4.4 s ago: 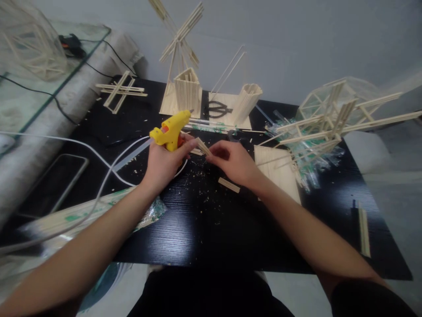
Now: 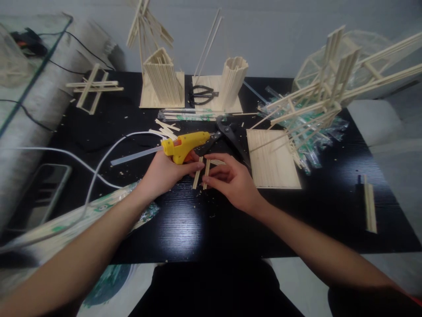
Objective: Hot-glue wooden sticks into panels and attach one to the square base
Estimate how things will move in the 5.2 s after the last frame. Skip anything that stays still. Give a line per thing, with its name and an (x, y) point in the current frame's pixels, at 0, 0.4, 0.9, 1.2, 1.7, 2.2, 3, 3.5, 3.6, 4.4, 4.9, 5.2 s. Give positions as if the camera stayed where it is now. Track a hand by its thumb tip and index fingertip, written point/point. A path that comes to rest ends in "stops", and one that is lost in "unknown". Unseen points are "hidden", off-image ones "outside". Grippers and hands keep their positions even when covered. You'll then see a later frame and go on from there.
yellow hot glue gun: (185, 145) (165, 133) (176, 139) (176, 139) (181, 144) (175, 140) (192, 152) (182, 145) (175, 141) (178, 145) (169, 129) (174, 131)
short wooden stick: (206, 174) (209, 176) (210, 175) (210, 175) (210, 175) (214, 170) (211, 172) (216, 174) (217, 178) (212, 175) stops
short wooden stick: (197, 175) (193, 161) stops
short wooden stick: hidden (185, 143) (185, 143) (184, 148) (188, 152) (195, 159) (209, 172) (201, 163) (197, 158) (189, 161) stops
left hand: (208, 167)/(197, 161) (181, 145)/(178, 145) (179, 151)/(174, 144) (178, 149)/(174, 145) (184, 152)/(180, 149) (197, 158)/(186, 155) (209, 174)/(200, 167) (202, 164)/(192, 158) (198, 158)/(188, 154) (192, 158)/(184, 158) (173, 141)/(167, 133) (175, 140)/(173, 135)
right hand: (202, 181)/(205, 159) (206, 181)/(208, 162) (205, 182)/(208, 161) (205, 182)/(207, 161) (206, 180)/(209, 161) (208, 175)/(214, 155) (206, 176)/(214, 160) (212, 178)/(213, 161) (215, 181)/(210, 166) (214, 180)/(208, 171) stops

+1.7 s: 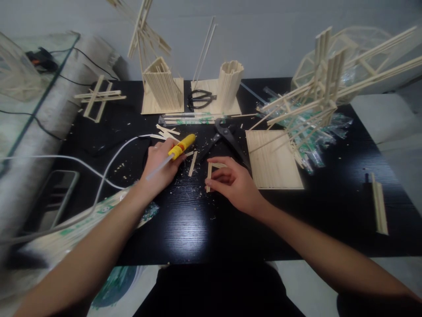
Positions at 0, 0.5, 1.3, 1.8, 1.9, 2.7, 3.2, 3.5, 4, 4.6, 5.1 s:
yellow hot glue gun: (181, 147) (174, 144) (191, 155) (181, 148) (174, 145) (178, 148) (169, 134) (174, 135) (181, 138) (182, 140) (171, 135)
short wooden stick: (209, 177) (213, 172) (210, 174) (215, 176) (216, 180) (212, 177) (212, 177) (212, 178) (215, 176) (216, 175) (219, 174)
short wooden stick: (188, 155) (193, 162) (207, 174) (199, 166) (195, 161) (189, 164) stops
left hand: (184, 156)/(180, 152) (196, 161)/(185, 158) (208, 176)/(200, 169) (201, 167)/(192, 161) (197, 161)/(187, 157) (192, 161)/(184, 161) (174, 145)/(168, 138) (176, 143)/(173, 139) (184, 148)/(178, 144) (187, 150)/(179, 145) (193, 150)/(185, 149)
right hand: (205, 182)/(208, 163) (207, 177)/(213, 158) (205, 178)/(213, 162) (212, 180)/(212, 163) (215, 183)/(209, 169) (215, 182)/(208, 173) (215, 182)/(207, 175) (214, 181)/(207, 175) (219, 180)/(210, 173) (218, 180)/(214, 178) (216, 174)/(219, 171)

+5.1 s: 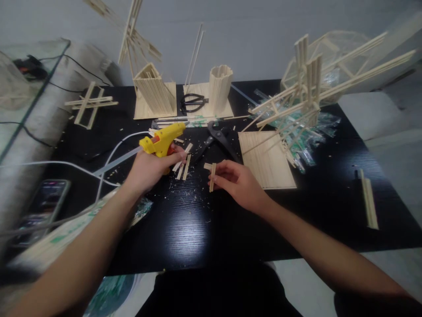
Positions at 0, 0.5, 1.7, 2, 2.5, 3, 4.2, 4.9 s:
yellow hot glue gun: (163, 140) (187, 145) (195, 154) (180, 144) (179, 145) (186, 146) (174, 154) (174, 154)
short wooden stick: (183, 158) (213, 166) (211, 175) (212, 179) (211, 183) hidden (214, 187) (214, 187)
left hand: (186, 154)/(178, 154) (217, 162)/(203, 156) (215, 172)/(209, 171) (202, 152)/(195, 154) (187, 157)/(179, 152) (183, 160)/(179, 149) outside (201, 206)/(202, 183)
right hand: (209, 177)/(212, 174) (212, 175)/(216, 170) (210, 178)/(212, 172) (209, 183)/(212, 166) (210, 185)/(210, 170) (212, 182)/(212, 171) (207, 183)/(217, 165) (210, 182)/(221, 161)

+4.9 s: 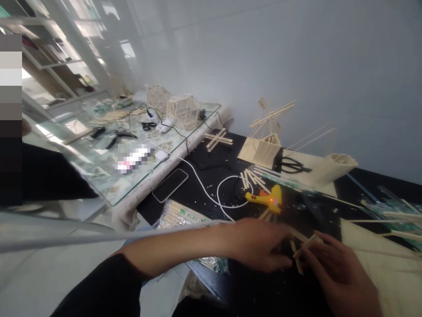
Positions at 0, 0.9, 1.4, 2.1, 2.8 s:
left hand: (289, 266)/(290, 243) (275, 211)/(270, 209) (269, 212)/(262, 214) (271, 215)/(259, 214) (268, 211)/(260, 211)

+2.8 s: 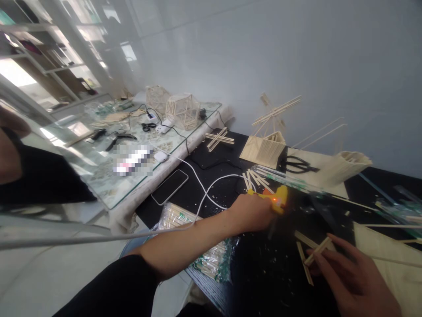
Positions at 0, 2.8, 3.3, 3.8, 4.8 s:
left hand: (273, 213)/(264, 213) (273, 214)/(268, 215) (272, 215)/(269, 215) (276, 216)/(269, 215) (294, 240)/(297, 237)

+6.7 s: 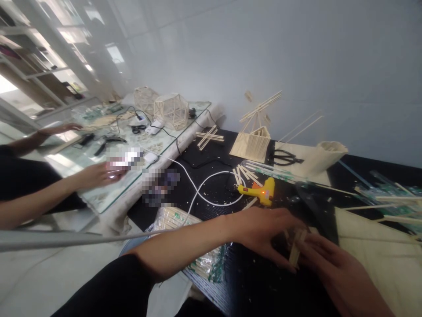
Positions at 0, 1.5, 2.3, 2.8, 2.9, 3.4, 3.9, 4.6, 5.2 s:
yellow hot glue gun: (260, 191) (260, 191) (260, 191) (260, 191) (260, 191) (269, 190) (268, 190) (276, 198) (283, 209)
short wooden stick: (299, 249) (304, 250) (291, 246) (291, 244) (291, 244) (287, 245) (320, 237) (330, 239) (332, 237)
short wooden stick: (295, 248) (294, 246) (284, 243) stops
left hand: (298, 274)/(310, 234) (285, 265)/(299, 231) (279, 261)/(290, 230) (280, 265)/(297, 230) (284, 262)/(296, 226) (256, 196)/(265, 186) (276, 198)/(268, 194) (286, 215)/(280, 215) (287, 213)/(280, 225)
right hand: (296, 242)/(294, 240) (299, 246)/(296, 241) (309, 246)/(295, 239) (308, 247)/(298, 239) (298, 252)/(291, 240) (283, 262)/(282, 239) (315, 257)/(317, 222) (331, 260)/(322, 221) (333, 261)/(330, 222)

